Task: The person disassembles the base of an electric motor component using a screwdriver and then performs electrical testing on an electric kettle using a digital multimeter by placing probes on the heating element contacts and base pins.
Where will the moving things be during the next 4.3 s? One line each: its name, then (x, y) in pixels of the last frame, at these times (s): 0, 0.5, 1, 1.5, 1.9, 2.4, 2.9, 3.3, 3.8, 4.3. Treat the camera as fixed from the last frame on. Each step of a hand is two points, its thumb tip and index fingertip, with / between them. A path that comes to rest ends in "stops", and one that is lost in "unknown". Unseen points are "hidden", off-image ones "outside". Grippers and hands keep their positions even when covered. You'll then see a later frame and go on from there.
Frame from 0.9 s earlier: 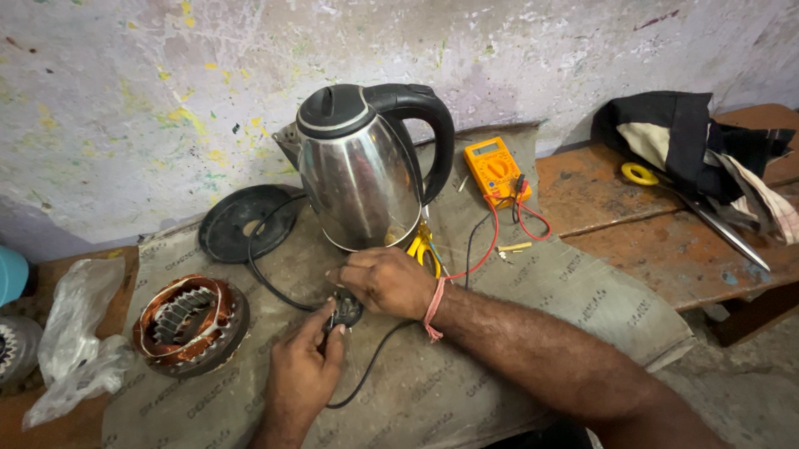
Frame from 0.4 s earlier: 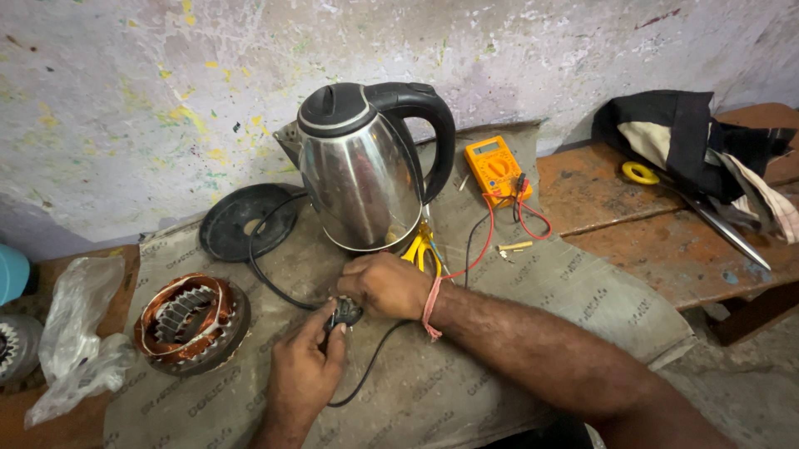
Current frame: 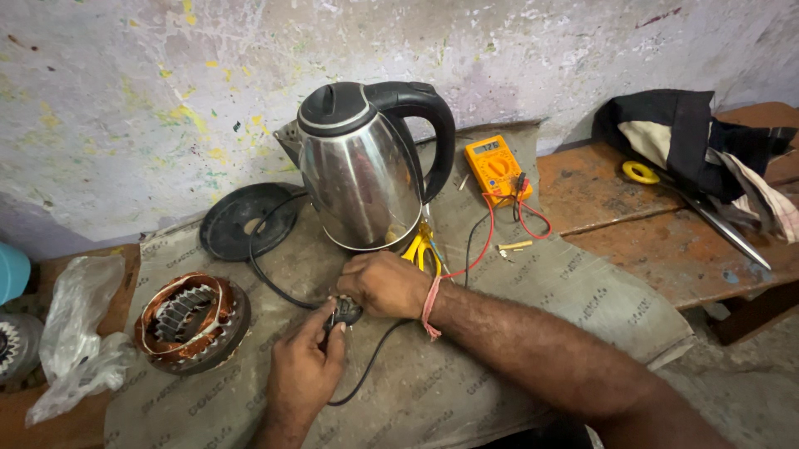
red multimeter probe: (340, 293) (341, 293) (339, 294) (338, 293) (337, 294) (433, 177) (440, 175) (428, 184) (432, 180) (426, 184)
black multimeter probe: (328, 328) (331, 327) (329, 328) (329, 327) (328, 328) (308, 331) (319, 331) (321, 327) (324, 328) (330, 328)
left hand: (341, 330)/(332, 299) (342, 326)/(332, 300) (341, 328)/(331, 300) (340, 325)/(332, 301) (337, 327)/(326, 299) (324, 325)/(310, 298) (332, 326)/(319, 308) (334, 326)/(320, 304) (339, 325)/(324, 303) (344, 327)/(333, 303)
right hand: (355, 302)/(343, 294) (355, 302)/(343, 294) (355, 302)/(340, 295) (355, 301)/(343, 294) (354, 296)/(341, 288) (436, 174)/(442, 169) (442, 173)/(444, 162) (431, 180)/(428, 177) (429, 178)/(432, 175) (422, 182)/(427, 177)

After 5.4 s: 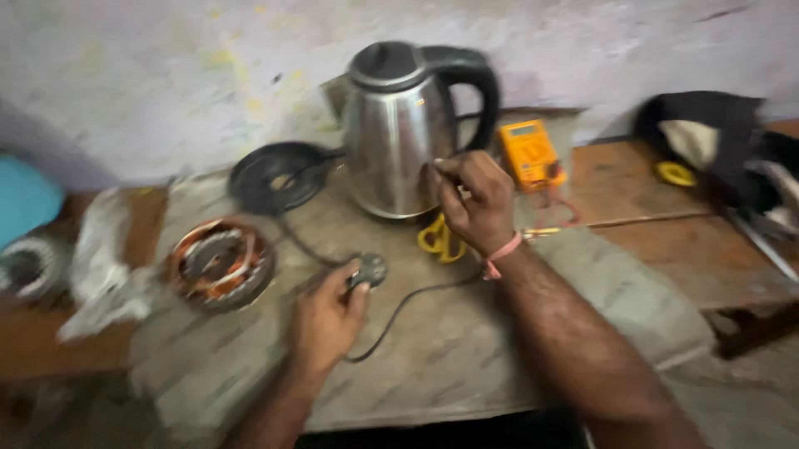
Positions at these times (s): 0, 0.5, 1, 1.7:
red multimeter probe: (446, 172) (375, 249) (372, 252) (405, 207)
left hand: (364, 288)/(355, 265) (365, 289)/(357, 266) (364, 290)/(356, 267) (351, 285)/(342, 252)
right hand: (439, 183)/(439, 173) (388, 268)/(369, 256) (387, 273)/(378, 260) (419, 218)/(403, 208)

